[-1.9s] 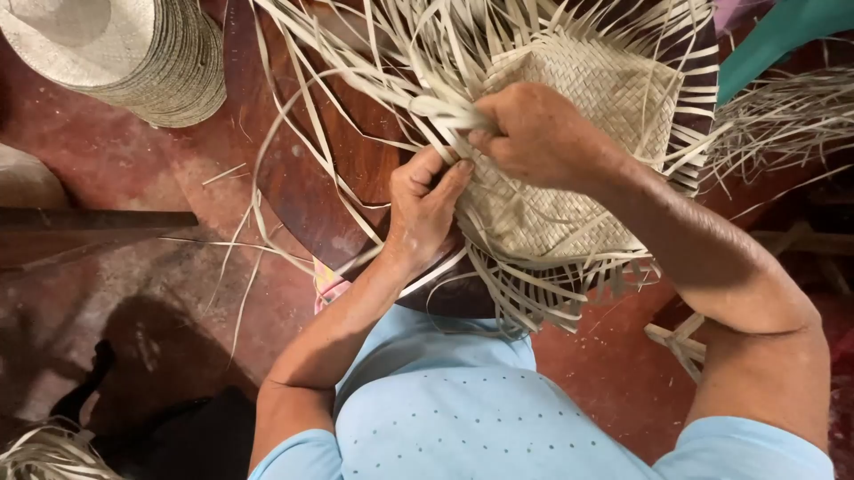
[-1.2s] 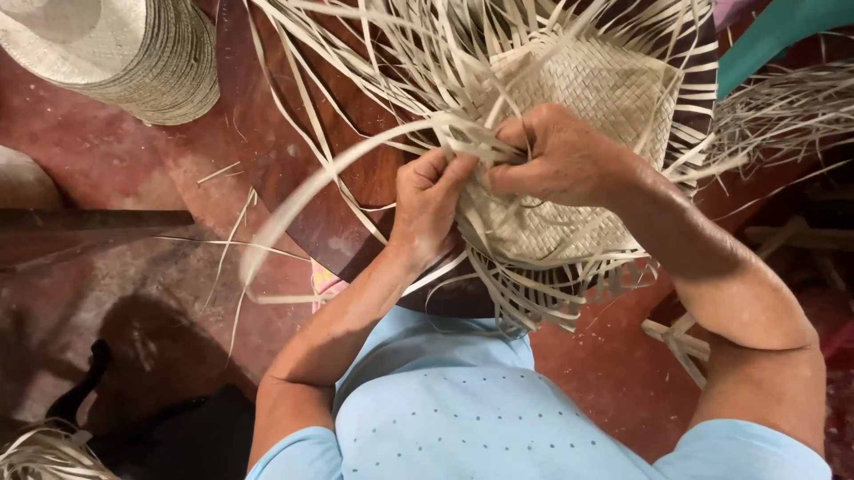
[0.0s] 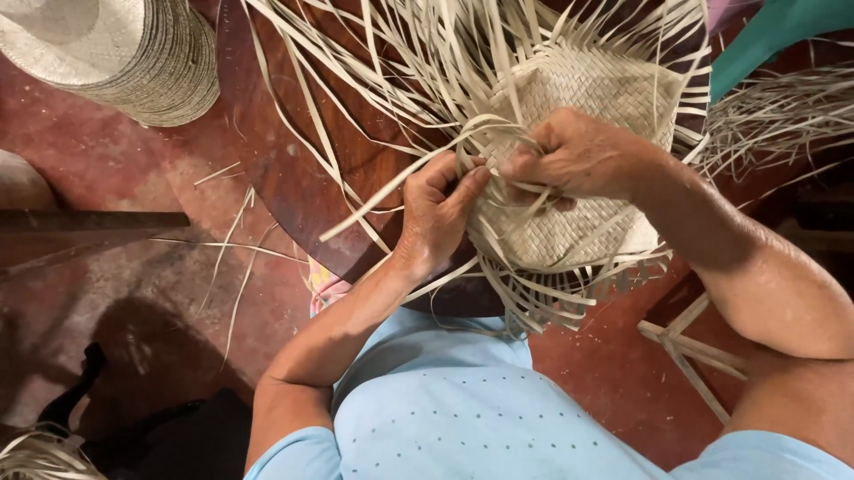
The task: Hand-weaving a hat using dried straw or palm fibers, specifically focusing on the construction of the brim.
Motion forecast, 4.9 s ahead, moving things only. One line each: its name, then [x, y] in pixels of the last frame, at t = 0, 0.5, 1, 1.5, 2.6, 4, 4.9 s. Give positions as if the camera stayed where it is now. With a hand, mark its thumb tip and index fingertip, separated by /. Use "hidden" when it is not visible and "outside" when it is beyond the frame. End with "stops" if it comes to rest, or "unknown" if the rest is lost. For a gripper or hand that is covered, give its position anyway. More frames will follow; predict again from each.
left hand: [492, 172]/[490, 173] [489, 166]/[488, 181] [469, 155]/[479, 176] [472, 156]/[482, 141] [478, 152]/[478, 158] [468, 145]/[454, 140] [452, 146]/[437, 133]
right hand: [504, 171]/[516, 199] [521, 184]/[523, 197] [492, 157]/[473, 156] [474, 134]/[476, 153] [565, 243]/[597, 175] [532, 239]/[541, 254] [428, 191]/[431, 224]

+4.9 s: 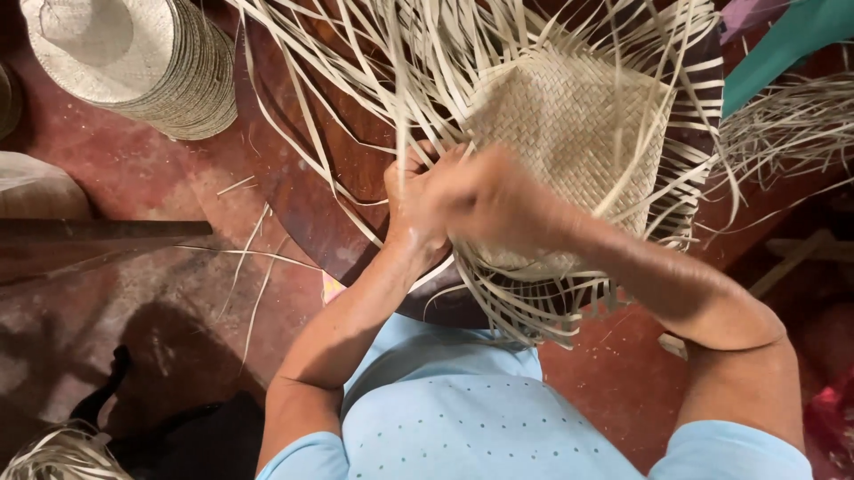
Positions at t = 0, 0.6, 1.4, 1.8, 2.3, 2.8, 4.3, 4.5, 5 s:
left hand: [452, 155]/[438, 143] [458, 211]/[439, 199] [442, 185]/[443, 182] [442, 191]/[444, 186] [440, 190]/[442, 190] [433, 176]/[431, 201] [447, 174]/[452, 178] [447, 174]/[453, 178] [451, 183]/[458, 178]
right hand: [422, 199]/[426, 231] [470, 251]/[493, 175] [484, 268]/[485, 205] [430, 168]/[437, 174] [441, 150]/[466, 174] [429, 151]/[458, 177] [477, 204]/[478, 208] [477, 206]/[469, 209] [440, 159]/[439, 173]

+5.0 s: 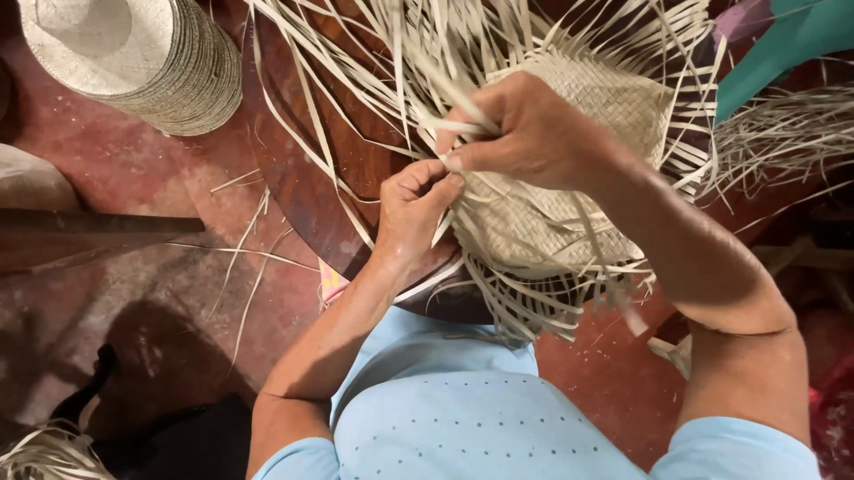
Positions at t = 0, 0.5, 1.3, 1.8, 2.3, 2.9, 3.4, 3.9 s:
left hand: [457, 179]/[464, 174] [451, 172]/[452, 190] [467, 170]/[469, 182] [470, 170]/[473, 175] [468, 170]/[473, 172] [463, 170]/[457, 190] [449, 172]/[457, 169] [476, 162]/[481, 160]
right hand: [449, 153]/[448, 168] [450, 146]/[471, 156] [498, 209]/[507, 224] [496, 181]/[503, 202] [498, 177]/[483, 182] [451, 139]/[490, 164] [495, 174]/[490, 184] [500, 182]/[508, 187]

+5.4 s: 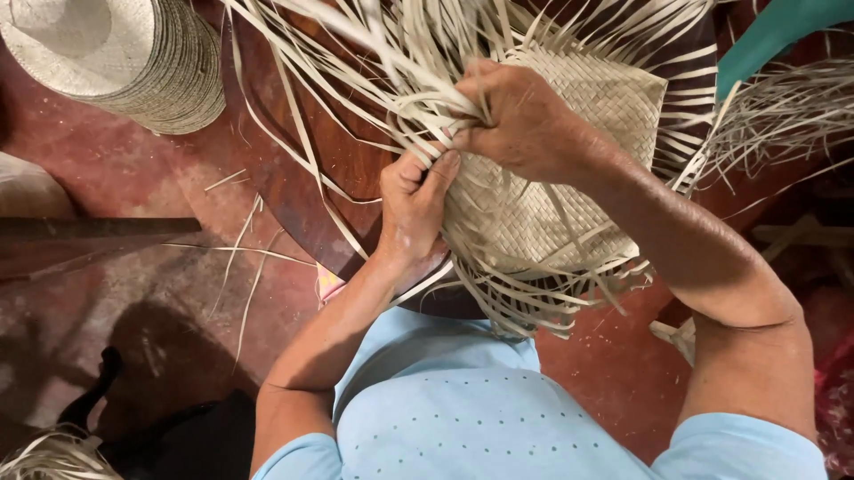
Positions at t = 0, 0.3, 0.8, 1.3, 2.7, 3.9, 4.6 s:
left hand: [454, 154]/[465, 157] [461, 156]/[470, 161] [470, 154]/[471, 143] [471, 157]/[473, 171] [369, 160]/[363, 165] [414, 162]/[423, 156] [133, 70]/[145, 65]
right hand: [456, 136]/[477, 141] [451, 115]/[472, 136] [535, 213]/[577, 90] [612, 126]/[653, 121] [518, 227]/[533, 238] [515, 237]/[524, 241] [528, 235]/[527, 240]

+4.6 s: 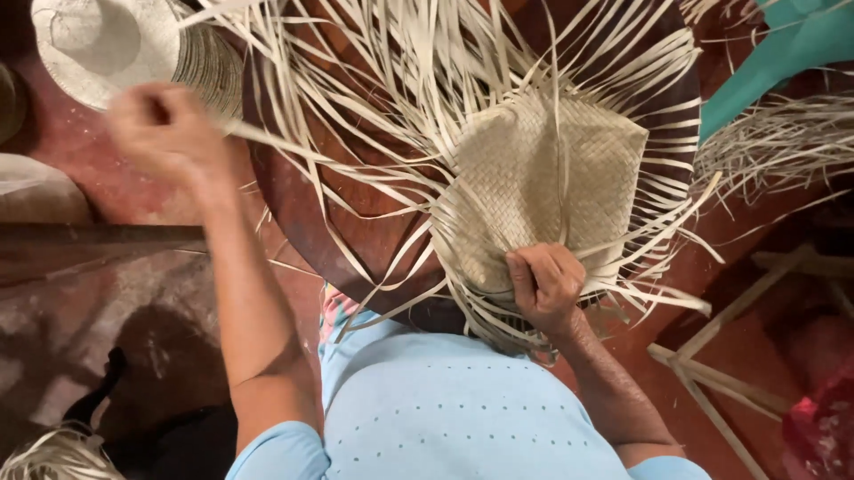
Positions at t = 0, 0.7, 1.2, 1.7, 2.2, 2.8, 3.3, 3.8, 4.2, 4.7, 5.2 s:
left hand: [161, 96]/[172, 93] [432, 171]/[458, 183] [457, 184]/[441, 171] [453, 170]/[449, 163] [448, 173]/[436, 162] [438, 189]/[428, 173] [292, 206]/[298, 182] [46, 232]/outside [428, 191]/[424, 191] [432, 208]/[434, 208] [428, 211]/[431, 209]
right hand: [514, 256]/[514, 261] [500, 259]/[507, 267] [472, 192]/[458, 173] [463, 178]/[454, 170] [456, 188]/[456, 180] [415, 285]/[393, 283] [425, 275]/[439, 283] [486, 202]/[485, 182] [452, 263]/[483, 238] [459, 272]/[465, 236] [418, 198]/[426, 194]

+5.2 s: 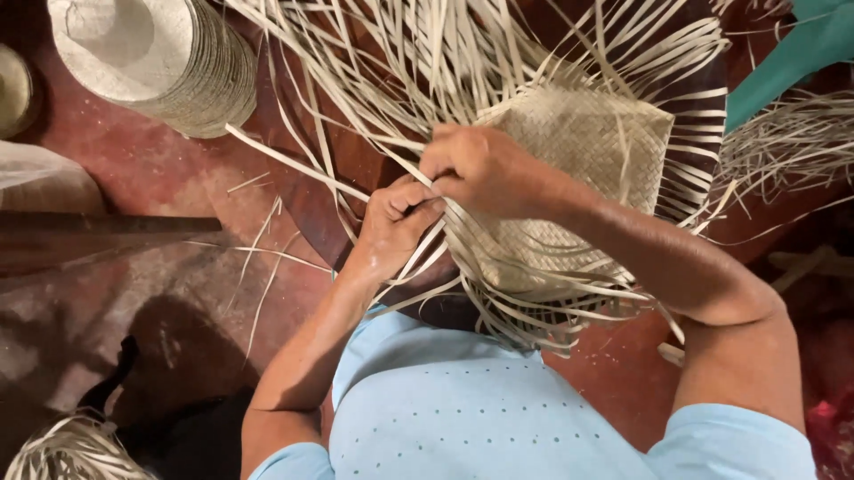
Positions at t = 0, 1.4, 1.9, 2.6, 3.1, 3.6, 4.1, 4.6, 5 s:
left hand: [443, 205]/[446, 202] [452, 195]/[462, 198] [453, 192]/[458, 188] [468, 201]/[463, 200] [456, 191]/[461, 202] [463, 183]/[465, 193] [464, 190]/[467, 190] [464, 188]/[468, 197] [472, 191]/[475, 192]
right hand: [432, 191]/[440, 187] [449, 209]/[459, 219] [470, 207]/[491, 214] [456, 168]/[438, 168] [449, 182]/[440, 195] [476, 222]/[477, 227] [487, 202]/[497, 215] [490, 208]/[483, 207] [454, 175]/[463, 181]

